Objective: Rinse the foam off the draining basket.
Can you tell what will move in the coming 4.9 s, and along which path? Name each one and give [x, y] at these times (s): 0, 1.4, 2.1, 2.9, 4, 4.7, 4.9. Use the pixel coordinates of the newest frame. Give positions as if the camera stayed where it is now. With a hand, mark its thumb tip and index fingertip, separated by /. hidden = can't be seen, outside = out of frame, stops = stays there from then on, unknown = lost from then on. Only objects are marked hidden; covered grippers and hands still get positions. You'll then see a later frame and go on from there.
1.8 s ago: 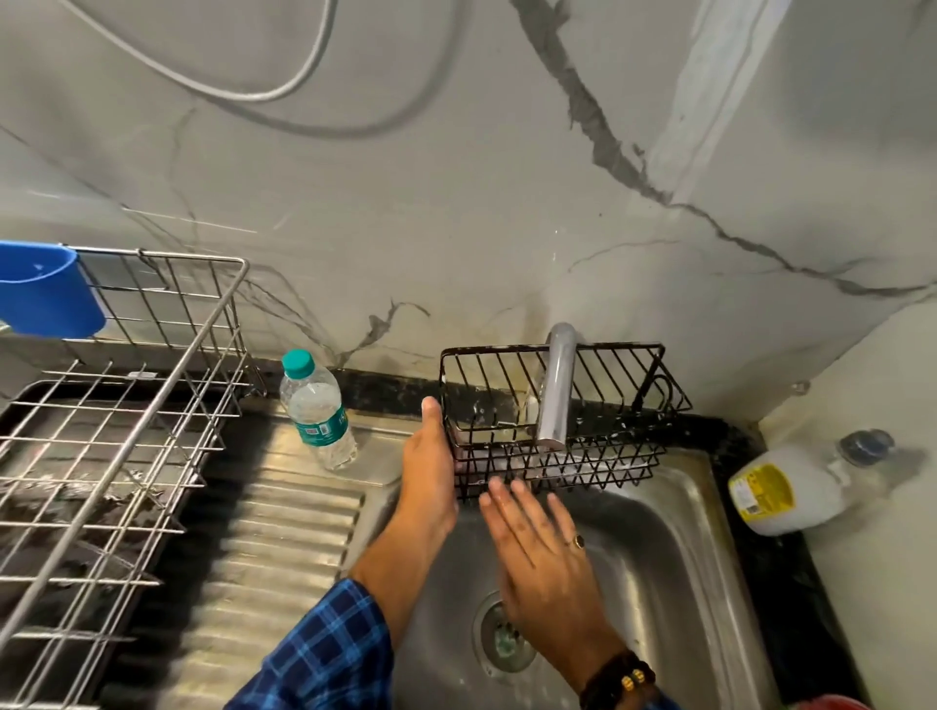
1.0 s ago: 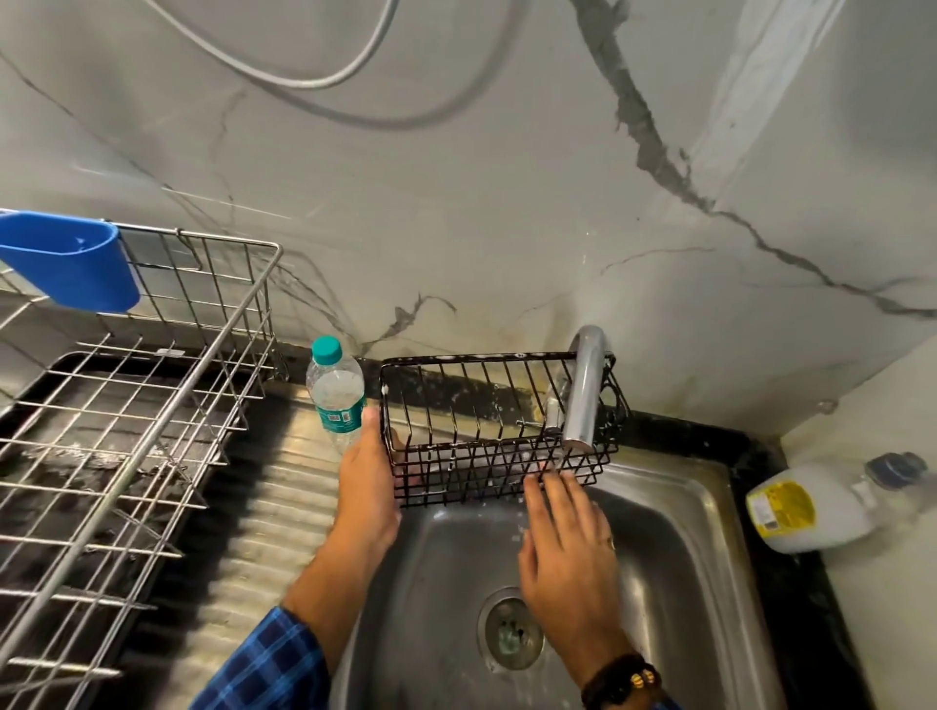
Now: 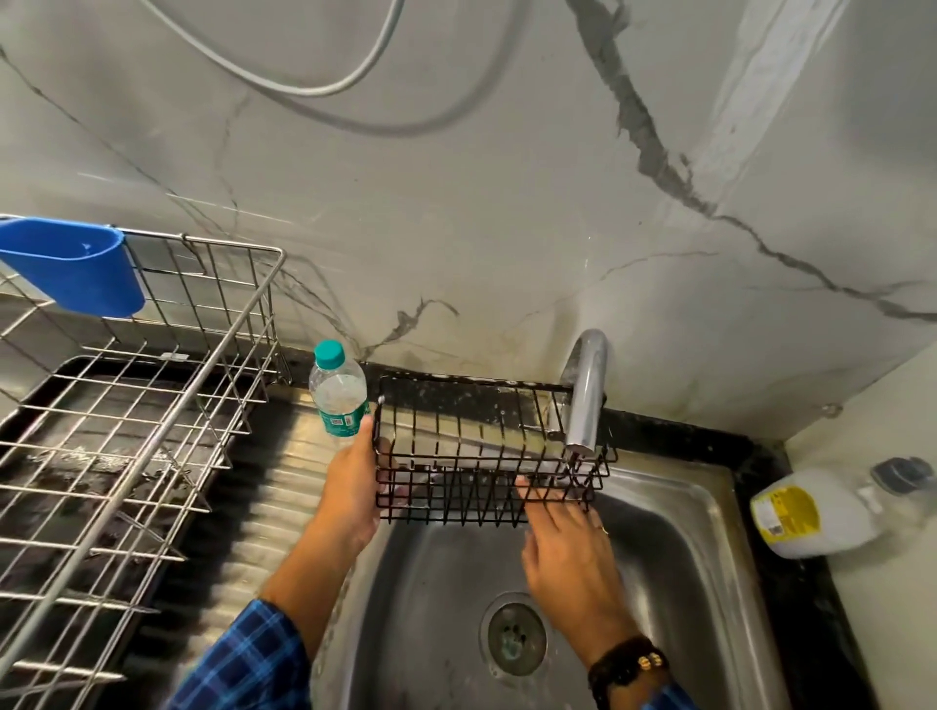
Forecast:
black wire draining basket: [492, 451] [610, 470] [559, 502] [561, 537] [531, 549] [545, 574] [545, 544]
left hand: [374, 416]/[399, 439] [475, 428]/[511, 453] [540, 461]/[532, 510] [426, 472]/[433, 463] [511, 475]/[506, 511] [547, 478]/[538, 502] [541, 470]/[528, 497]
right hand: [523, 543]/[520, 491] [519, 604]/[502, 548] [582, 486]/[614, 489] [570, 475]/[582, 514] [570, 460]/[571, 496] [560, 486]/[562, 509] [572, 468]/[562, 489]

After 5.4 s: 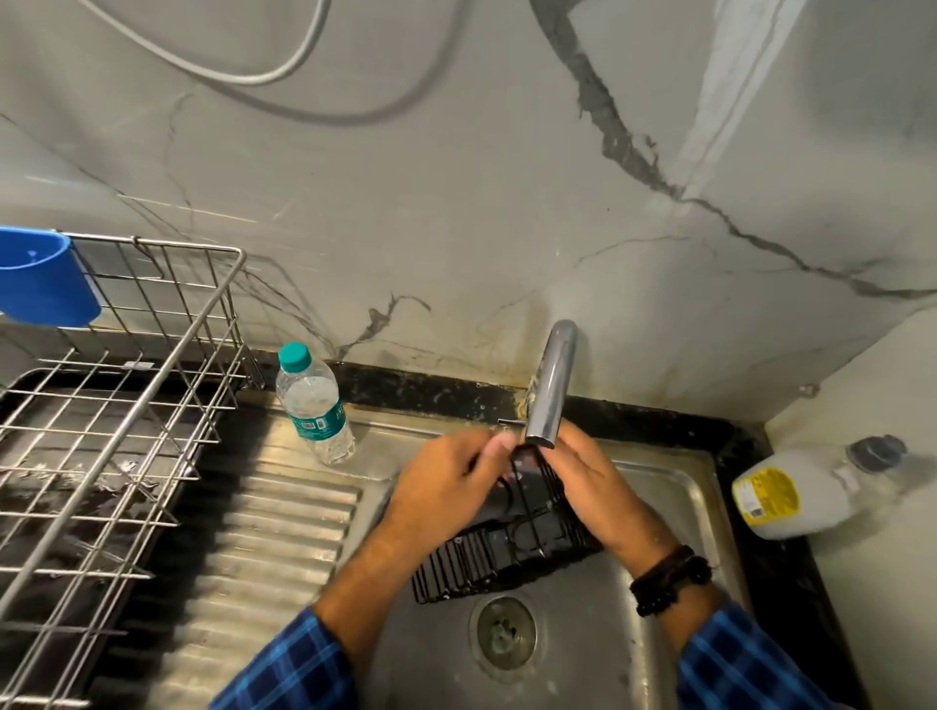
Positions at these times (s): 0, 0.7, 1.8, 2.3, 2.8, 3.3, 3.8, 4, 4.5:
black wire draining basket: [509, 533] [530, 526] [523, 533] [487, 549] [538, 543] [544, 544] [539, 567] [550, 578] [573, 543]
chrome swivel faucet: [552, 379] [552, 379] [552, 379] [543, 376] [575, 381] stops
left hand: [513, 428]/[505, 470] [442, 440]/[436, 479] [474, 468]/[463, 519] [500, 459]/[479, 498] [515, 457]/[475, 506] [446, 433]/[465, 486] [557, 493]/[544, 514] [588, 458]/[573, 497] [483, 418]/[517, 463]
right hand: [537, 434]/[509, 428] [589, 457]/[611, 489] [582, 432]/[571, 477] [548, 404]/[506, 415] [577, 409]/[556, 432] [649, 477]/[646, 506] [627, 460]/[619, 495] [624, 445]/[600, 470] [665, 448]/[643, 488]

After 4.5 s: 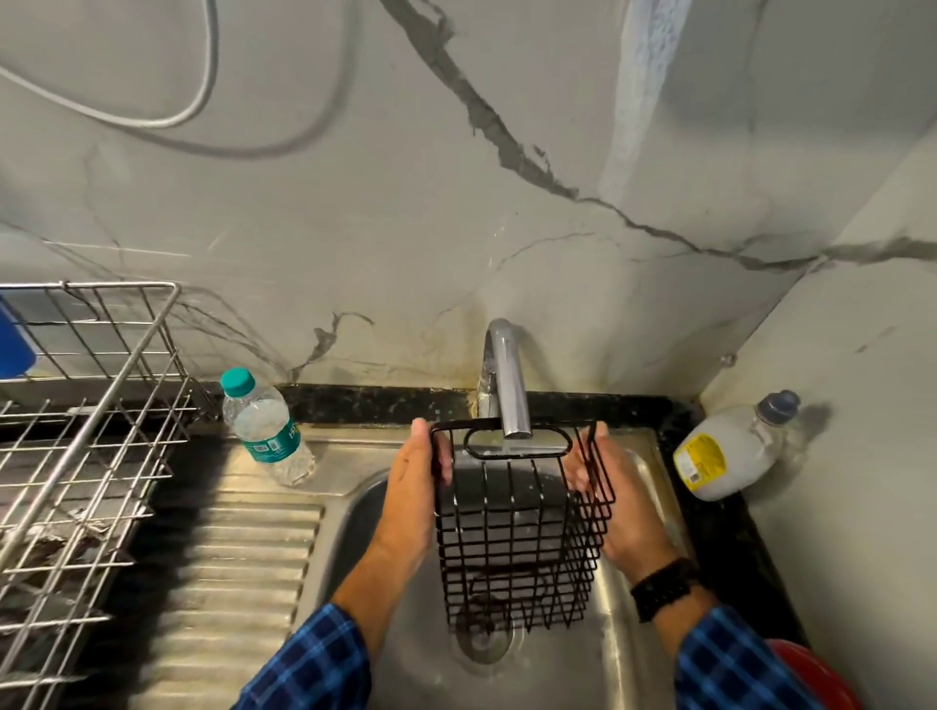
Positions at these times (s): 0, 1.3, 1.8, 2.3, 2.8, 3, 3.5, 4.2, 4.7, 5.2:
black wire draining basket: [517, 524] [524, 510] [527, 527] [542, 483] [523, 479] [530, 508] [542, 533] [538, 575] [519, 574] [509, 594]
left hand: [422, 418]/[461, 457] [408, 445]/[434, 459] [467, 445]/[481, 482] [444, 453]/[471, 471] [424, 484]/[449, 486] [432, 500]/[454, 502] [448, 532]/[471, 536] [504, 527]/[489, 554] [480, 540]/[489, 563] [476, 582]/[480, 604]
right hand: [594, 426]/[577, 465] [600, 405]/[610, 448] [607, 399]/[604, 433] [500, 548]/[501, 479] [473, 581]/[501, 504] [527, 611]/[521, 554] [597, 526]/[588, 536] [588, 589]/[624, 544] [497, 529]/[497, 469] [522, 465]/[527, 449]

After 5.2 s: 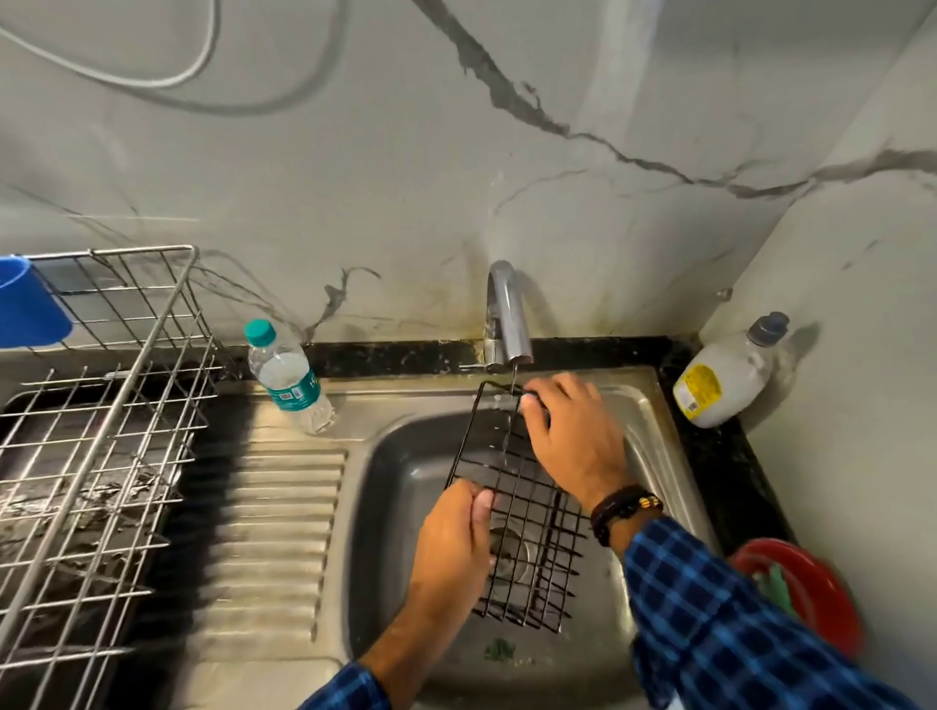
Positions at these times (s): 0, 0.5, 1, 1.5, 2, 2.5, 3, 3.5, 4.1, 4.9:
black wire draining basket: [520, 505] [489, 456] [494, 457] [508, 456] [550, 513] [543, 515] [517, 498] [500, 501] [450, 504] [448, 461]
left hand: [489, 493]/[494, 514] [475, 461]/[449, 447] [396, 434]/[401, 451] [402, 441]/[416, 462] [461, 466]/[472, 480] [460, 459]/[469, 472] [421, 449]/[434, 464] [394, 455]/[412, 480] [329, 466]/[350, 484] [345, 435]/[335, 409]
right hand: [527, 394]/[531, 382] [528, 412]/[523, 410] [562, 421]/[558, 404] [608, 395]/[592, 396] [511, 435]/[504, 418] [506, 439]/[500, 454] [492, 429]/[505, 443] [543, 435]/[532, 442] [506, 433]/[508, 445] [528, 460]/[518, 447]

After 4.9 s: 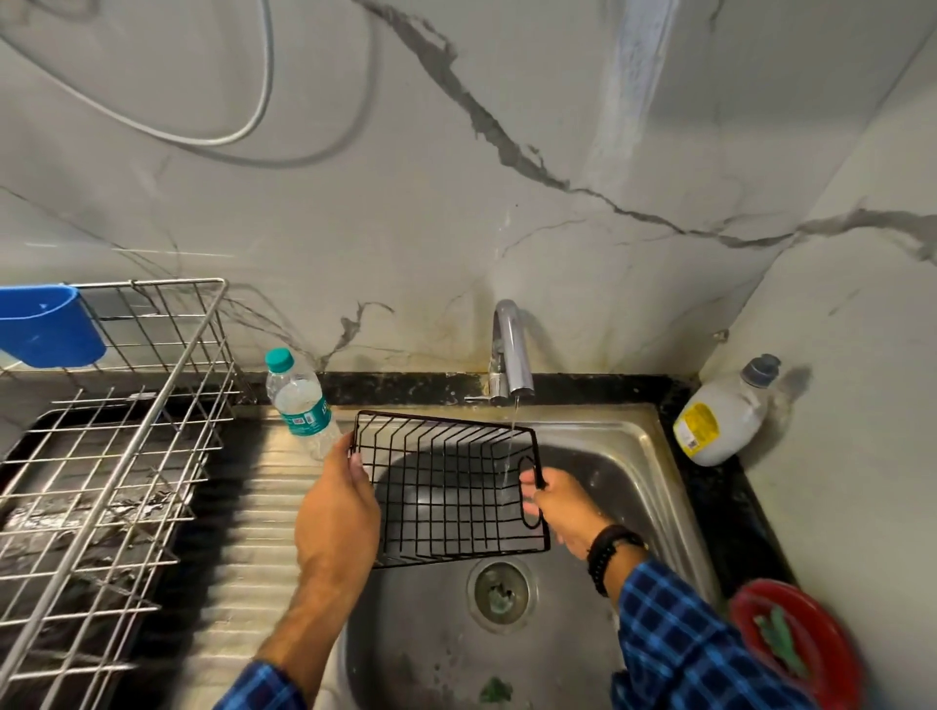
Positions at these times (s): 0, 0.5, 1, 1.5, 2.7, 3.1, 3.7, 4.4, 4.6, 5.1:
black wire draining basket: [451, 489] [461, 470] [494, 441] [506, 410] [453, 429] [455, 425] [540, 407] [596, 422] [596, 425] [543, 411]
left hand: [354, 459]/[346, 434] [363, 435]/[356, 406] [396, 452]/[398, 417] [417, 434]/[420, 417] [320, 411]/[337, 415] [324, 408]/[335, 420] [419, 379]/[430, 405] [466, 388]/[471, 412] [466, 383]/[475, 409] [426, 395]/[435, 415]
right hand: [530, 492]/[520, 479] [536, 511]/[529, 497] [576, 479]/[578, 443] [506, 463]/[507, 448] [523, 477]/[503, 472] [528, 469]/[511, 464] [508, 455]/[503, 453] [503, 470]/[494, 470] [502, 467]/[490, 463] [523, 465]/[515, 468]

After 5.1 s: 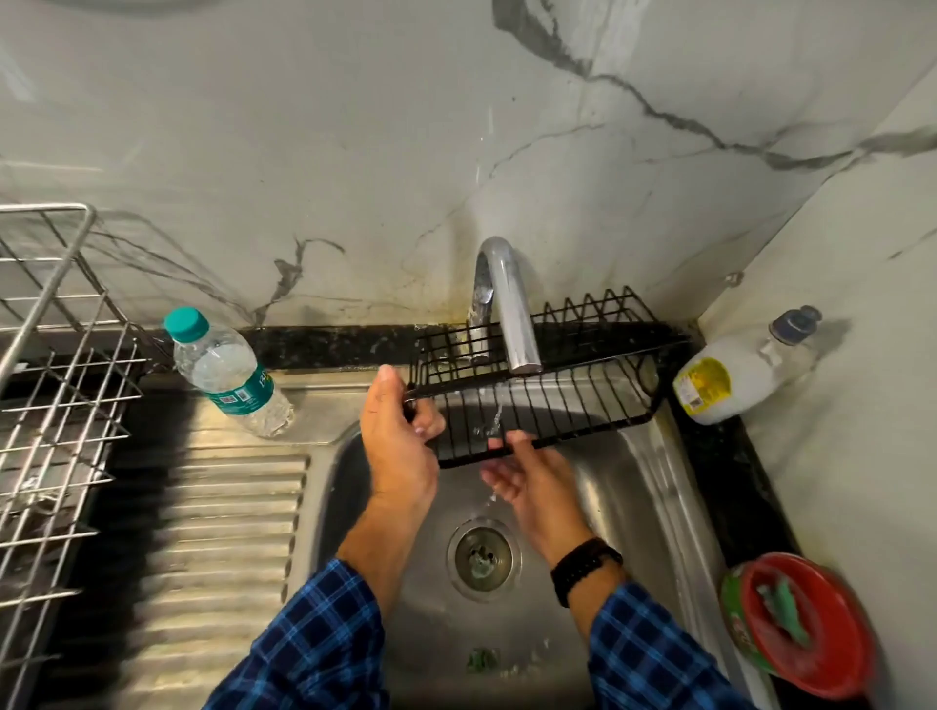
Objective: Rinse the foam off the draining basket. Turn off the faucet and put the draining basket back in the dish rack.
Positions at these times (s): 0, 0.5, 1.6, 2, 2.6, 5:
black wire draining basket: [539, 378] [471, 400] [490, 455] [496, 522] [556, 577] hidden
left hand: [395, 366]/[408, 393] [321, 387]/[330, 416] [363, 462]/[376, 432] [342, 474]/[366, 510] [392, 527]/[402, 527] unknown
right hand: [512, 438]/[502, 440] [554, 429]/[571, 397] [619, 391]/[605, 392] [611, 462]/[604, 490] [688, 517]/[667, 500] unknown

